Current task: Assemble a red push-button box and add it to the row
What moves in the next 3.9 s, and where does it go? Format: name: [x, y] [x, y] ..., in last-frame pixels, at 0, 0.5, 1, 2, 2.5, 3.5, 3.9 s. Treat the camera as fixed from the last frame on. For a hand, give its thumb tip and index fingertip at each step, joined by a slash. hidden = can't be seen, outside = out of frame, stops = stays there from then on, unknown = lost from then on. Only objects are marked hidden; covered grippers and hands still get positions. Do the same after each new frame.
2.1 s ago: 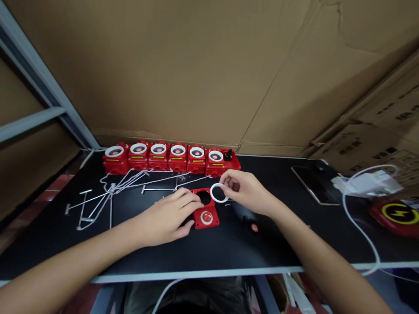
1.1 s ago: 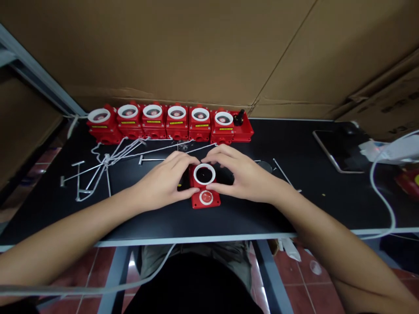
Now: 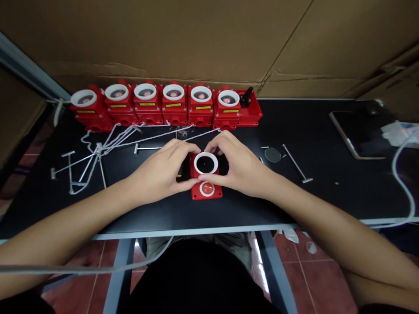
white plastic ring: [206, 163] [205, 163] [205, 163] [210, 175] [205, 170] stops
red box lid with button: [206, 178] [206, 178] [206, 179] [209, 188] [206, 186] stops
left hand: [200, 178]/[197, 158] [199, 179]/[197, 160] [198, 178]/[193, 159] [205, 192]/[204, 158] stops
right hand: [197, 178]/[205, 158] [200, 178]/[204, 159] [198, 176]/[196, 156] [205, 168]/[207, 165] [197, 188]/[208, 166] [204, 182]/[193, 164] [203, 185]/[198, 170]

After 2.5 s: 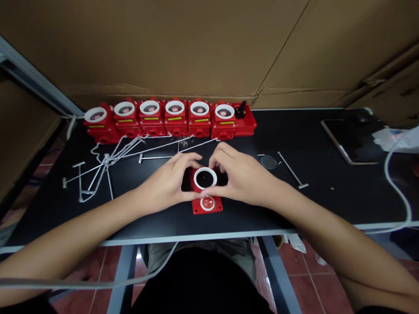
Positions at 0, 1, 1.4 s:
right hand: [198, 195]/[208, 174] [205, 189]/[194, 172] [204, 192]/[199, 178]

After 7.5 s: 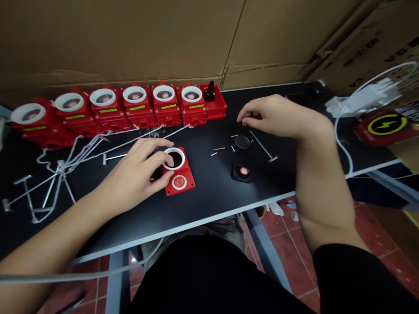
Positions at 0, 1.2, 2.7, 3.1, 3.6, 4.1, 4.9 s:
white plastic ring: [174, 159] [176, 156] [175, 155] [173, 151] [161, 154] [158, 153] [151, 151]
red box lid with button: [177, 173] [180, 170] [179, 169] [176, 166] [164, 169] [169, 178] [169, 168]
red box base with switch: [214, 103] [214, 103] [212, 104] [232, 89] [192, 170] stops
black button insert with red label: [242, 173] [242, 173] [242, 173] [242, 173] [242, 173] [244, 173] [191, 152]
left hand: [170, 169]/[169, 169] [173, 172]/[170, 153] [148, 158]/[149, 147] [176, 187]/[182, 163] [164, 185]/[161, 155] [183, 189]/[180, 157] [186, 192]/[183, 182]
right hand: [244, 122]/[236, 127] [219, 133]/[220, 128] [217, 122]/[206, 115] [239, 94]/[229, 99] [205, 192]/[195, 193] [238, 175]/[234, 169] [186, 165]/[183, 153]

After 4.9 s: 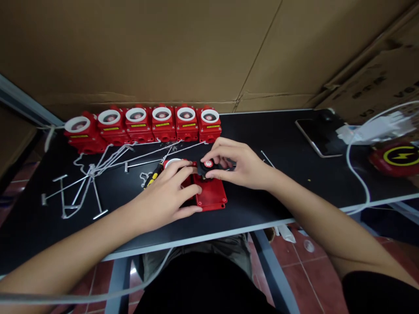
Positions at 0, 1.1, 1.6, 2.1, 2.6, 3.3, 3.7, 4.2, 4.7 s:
clear glass disc: hidden hidden [253, 159] [254, 159] [254, 155] [221, 156] [212, 161] [208, 163] [208, 164]
left hand: [198, 204]/[196, 193] [195, 201]/[196, 193] [194, 200]/[196, 192] [194, 198]/[199, 192] [200, 200]/[210, 170] [198, 198]/[212, 175] [194, 195]/[207, 176] [193, 194]/[204, 180] [191, 196]/[206, 182]
right hand: [202, 178]/[200, 166] [204, 172]/[202, 167] [252, 165]/[251, 156] [253, 165]/[248, 156] [255, 164]/[247, 155] [223, 167]/[210, 152] [213, 172]/[205, 156] [209, 174]/[203, 156] [208, 175]/[203, 157]

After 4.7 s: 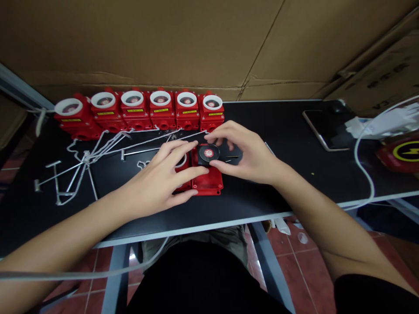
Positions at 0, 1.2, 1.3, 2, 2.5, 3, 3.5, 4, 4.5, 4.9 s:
white plastic ring: [180, 160] [184, 142] [201, 142] [209, 149] [210, 149] [208, 150] [208, 152] [209, 149] [210, 151] [209, 153]
red box lid with button: [184, 173] [185, 166] [202, 166] [209, 168] stops
left hand: [190, 186]/[206, 172] [183, 160]/[179, 150] [199, 161]/[194, 142] [205, 167]/[201, 143] [204, 164]/[202, 142] [205, 166]/[204, 145] [205, 166]/[207, 143] [207, 166]/[206, 140] [208, 167]/[207, 143] [206, 168]/[207, 144]
right hand: [209, 165]/[203, 145] [232, 142]/[225, 129] [224, 159]/[218, 132] [213, 170]/[211, 138] [213, 169]/[208, 139] [212, 170]/[206, 145] stops

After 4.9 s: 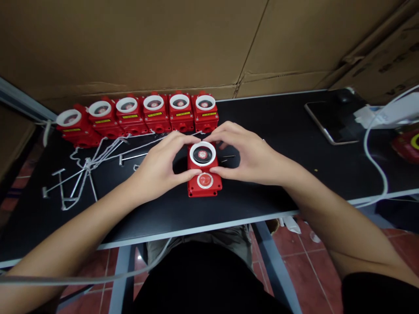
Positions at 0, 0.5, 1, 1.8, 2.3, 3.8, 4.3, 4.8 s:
white plastic ring: [202, 154] [203, 152] [204, 148] [205, 148] [221, 126] [222, 110] [216, 120] [216, 124]
red box lid with button: [204, 171] [204, 170] [205, 166] [206, 167] [226, 149] [215, 130] [198, 138] [197, 141]
left hand: [201, 170]/[201, 145] [203, 169]/[202, 144] [202, 166]/[200, 140] [202, 165]/[199, 139] [187, 153]/[185, 154] [194, 172]/[202, 174] [168, 139]/[176, 133] [182, 136]/[187, 146]
right hand: [207, 172]/[201, 150] [208, 171]/[200, 148] [209, 168]/[202, 144] [209, 171]/[203, 145] [228, 148]/[215, 128] [221, 137]/[216, 121] [204, 149]/[212, 127] [202, 155]/[214, 130]

